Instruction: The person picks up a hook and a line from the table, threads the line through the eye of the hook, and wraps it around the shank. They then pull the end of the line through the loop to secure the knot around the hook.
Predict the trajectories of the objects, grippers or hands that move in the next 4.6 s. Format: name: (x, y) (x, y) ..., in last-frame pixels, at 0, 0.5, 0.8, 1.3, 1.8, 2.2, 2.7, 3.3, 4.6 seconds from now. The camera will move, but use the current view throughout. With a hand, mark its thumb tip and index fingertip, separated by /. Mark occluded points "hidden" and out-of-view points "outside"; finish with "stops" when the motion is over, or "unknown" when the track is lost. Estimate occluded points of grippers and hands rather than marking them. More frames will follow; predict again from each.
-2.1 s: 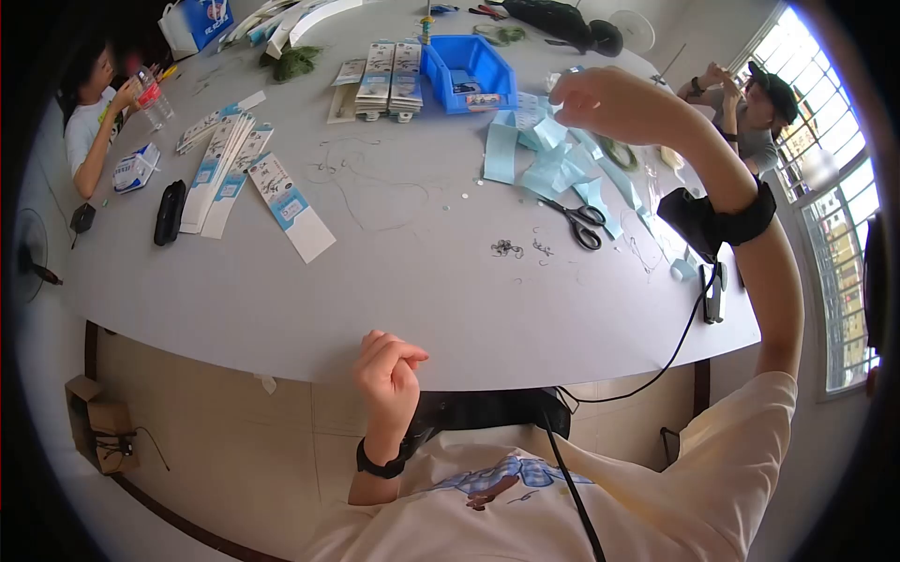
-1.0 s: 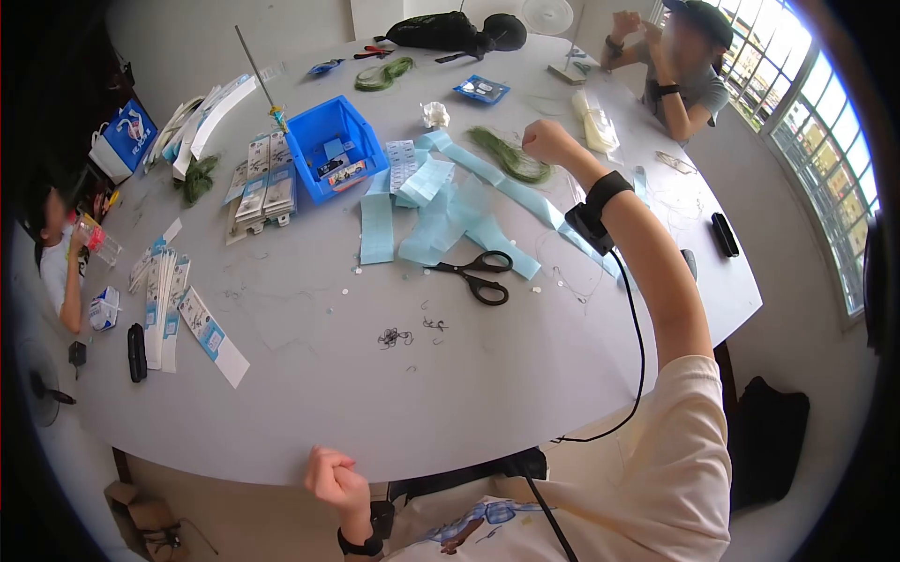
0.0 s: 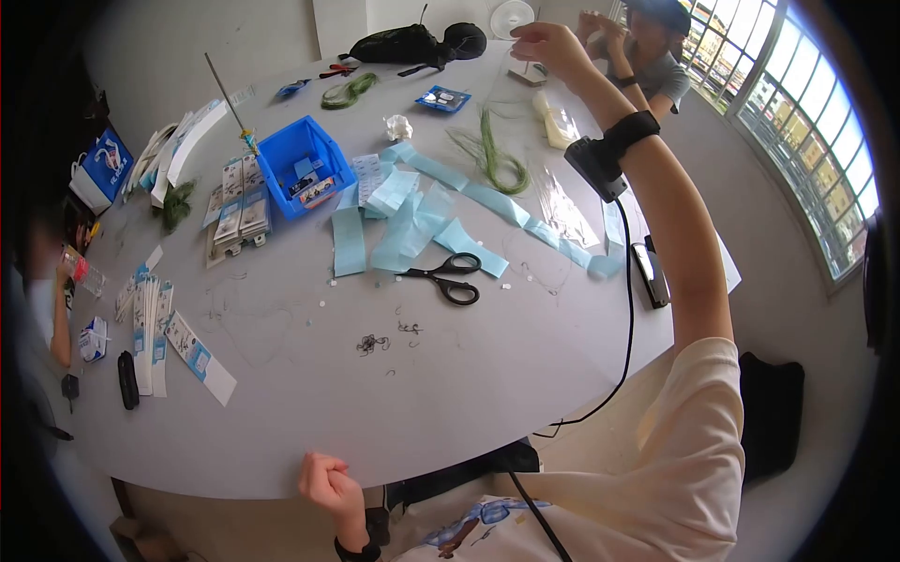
thin green fishing line strand: hidden hidden hidden (504, 108) (543, 73) (597, 30) (384, 474) (406, 426) (362, 423)
left hand: (327, 471)/(335, 471) (329, 470)/(336, 469) (326, 472)/(334, 471) (326, 474)/(334, 473) (329, 474)/(336, 472) (321, 479)/(332, 477) (376, 487)/(392, 461) (395, 439)/(405, 416) (346, 424)/(363, 434)
right hand: (516, 54)/(511, 46) (508, 150)/(507, 145) (486, 167)/(487, 162) (510, 97)/(511, 95) outside (618, 2)/(601, 5) (390, 478)/(373, 451) (406, 418)/(395, 384) (448, 366)/(443, 353)

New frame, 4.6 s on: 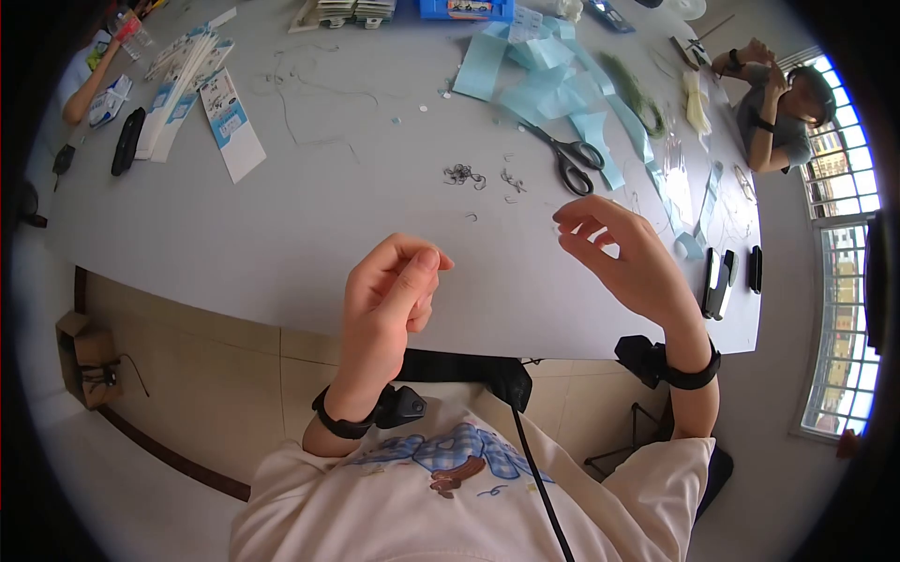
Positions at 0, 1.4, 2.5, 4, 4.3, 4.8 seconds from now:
thin green fishing line strand: (444, 259) (469, 274) (498, 278) (539, 282) (538, 279) (526, 278)
small dark fishing hook: hidden (509, 192) (517, 278) (552, 274) (550, 273) (542, 272)
left hand: (423, 251)/(436, 274) (460, 266)/(460, 283) (493, 278)/(496, 283) (538, 287)/(540, 286) (537, 284)/(539, 286) (524, 279)/(521, 283)
right hand: (568, 243)/(566, 227) (515, 210)/(519, 204) (537, 300)/(522, 282) (555, 293)/(563, 270) (554, 293)/(562, 272) (548, 291)/(555, 272)

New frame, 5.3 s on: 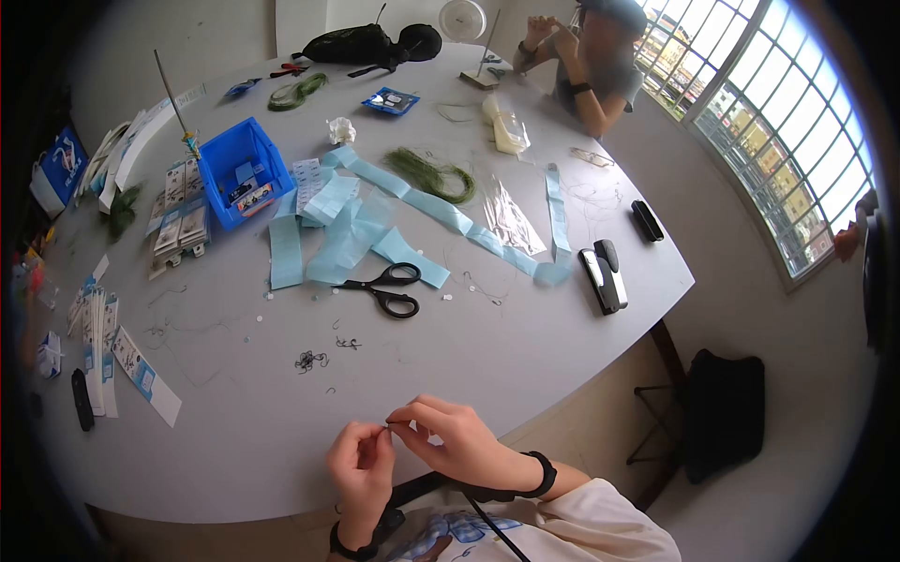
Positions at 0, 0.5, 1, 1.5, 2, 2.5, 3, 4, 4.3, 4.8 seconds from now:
thin green fishing line strand: (385, 427) (387, 430) (392, 433) (390, 432) (388, 438) (398, 422) (408, 419) (389, 429) stops
small dark fishing hook: (388, 423) (391, 429) (397, 430) (411, 418) (389, 435) (403, 414) (413, 411) (439, 375) (455, 375) (455, 375)
left hand: (385, 432)/(383, 436) (386, 434)/(384, 439) (391, 438)/(388, 443) (386, 436)/(385, 440) (397, 437)/(393, 441) (399, 436)/(396, 433) (408, 427)/(408, 422) (383, 435)/(385, 434) stops
right hand: (405, 433)/(393, 419) (407, 438)/(400, 425) (411, 438)/(404, 427) (419, 429)/(416, 424) (398, 438)/(391, 434) (408, 419)/(400, 420) (423, 416)/(409, 417) (451, 379)/(449, 375) (488, 363)/(485, 354) (494, 230)/(512, 228)

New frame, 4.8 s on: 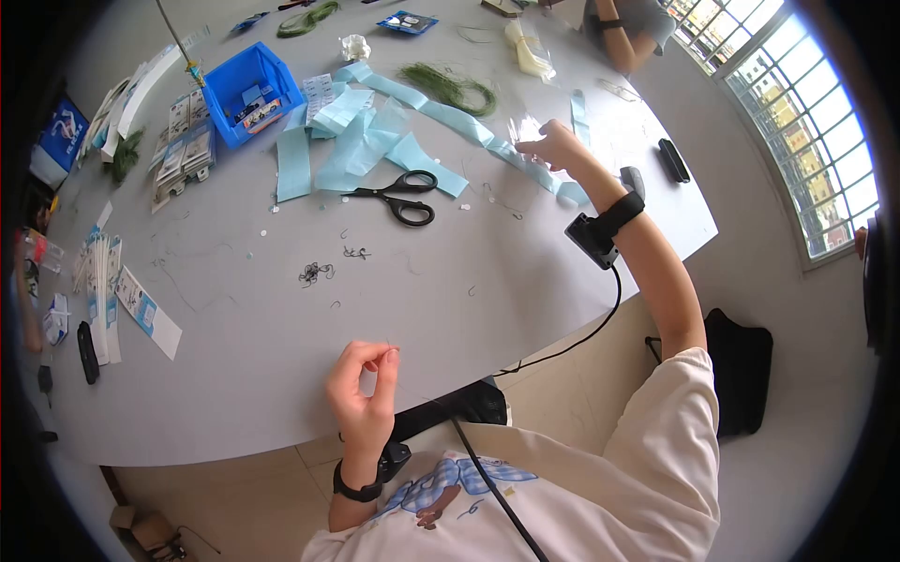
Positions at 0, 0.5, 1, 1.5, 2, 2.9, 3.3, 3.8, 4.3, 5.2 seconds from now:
long clear plastic sleeve: (530, 140) (532, 127) (572, 96) (572, 103) (652, 167) (583, 224) (619, 228) (613, 230) (635, 229) (627, 238)
right hand: (516, 144)/(535, 145) (531, 148)/(541, 154) (579, 118)/(571, 121) (583, 126)/(573, 123) (639, 218)/(637, 209) (596, 264)/(584, 262) (621, 277)/(606, 265) (629, 274)/(605, 252) (651, 289)/(623, 250) (649, 287)/(618, 248)

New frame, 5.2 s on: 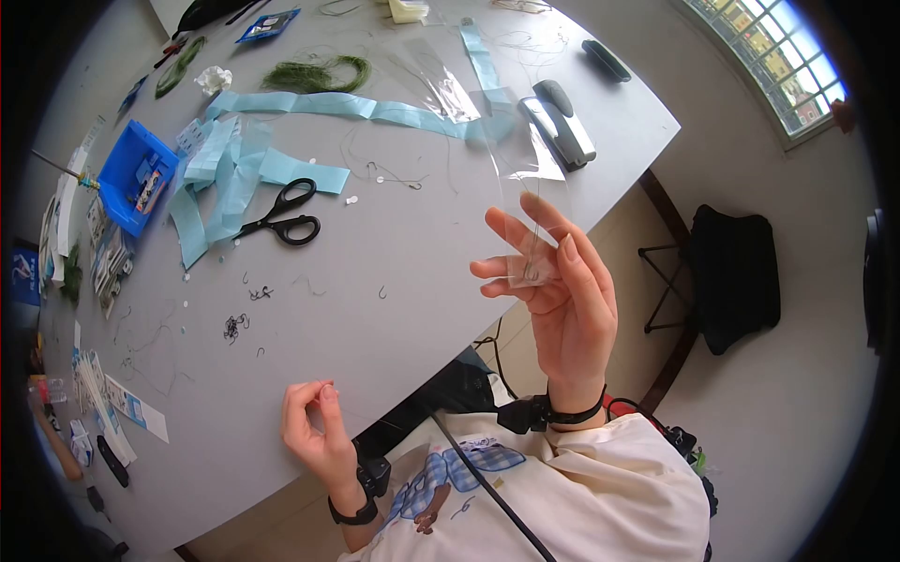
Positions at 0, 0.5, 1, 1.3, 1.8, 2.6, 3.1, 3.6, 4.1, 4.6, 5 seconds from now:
long clear plastic sleeve: (525, 183) (517, 183) (509, 192) (506, 193) (501, 193) (486, 157) (472, 166) (457, 113) (444, 109) stops
right hand: (576, 243)/(520, 198) (563, 245)/(512, 201) (555, 249)/(497, 216) (551, 249)/(497, 217) (541, 247)/(485, 217) (507, 203)/(483, 179) (480, 221)/(466, 200) (485, 149)/(473, 124) (476, 145)/(479, 118) (442, 242)/(427, 204) (432, 246)/(416, 206)

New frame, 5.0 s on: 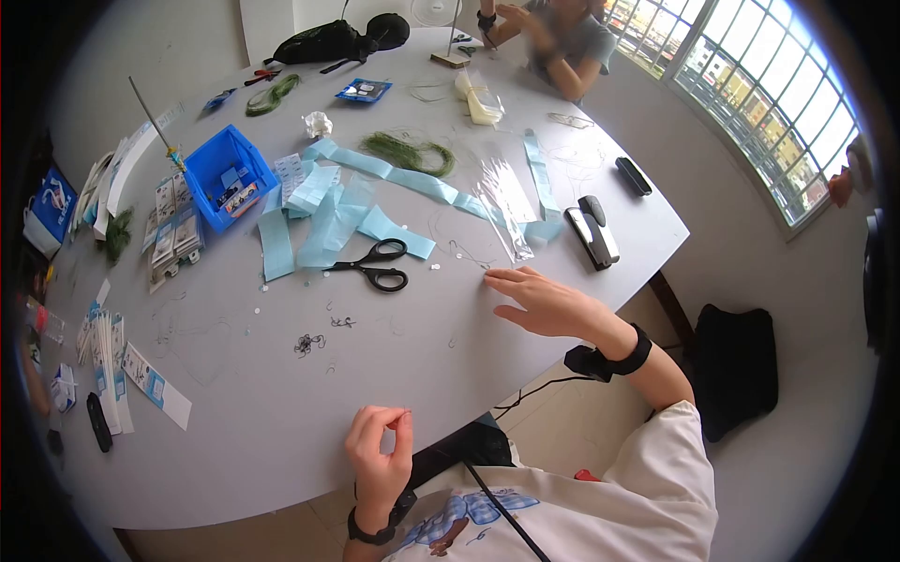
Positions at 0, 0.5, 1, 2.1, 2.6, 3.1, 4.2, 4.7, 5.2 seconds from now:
right hand: (498, 312)/(487, 280) (494, 318)/(482, 285) (486, 308)/(474, 277) (486, 304)/(464, 272) (486, 306)/(459, 270) (487, 306)/(458, 270) (475, 314)/(456, 275) (422, 416)/(403, 385) (414, 408)/(412, 405)

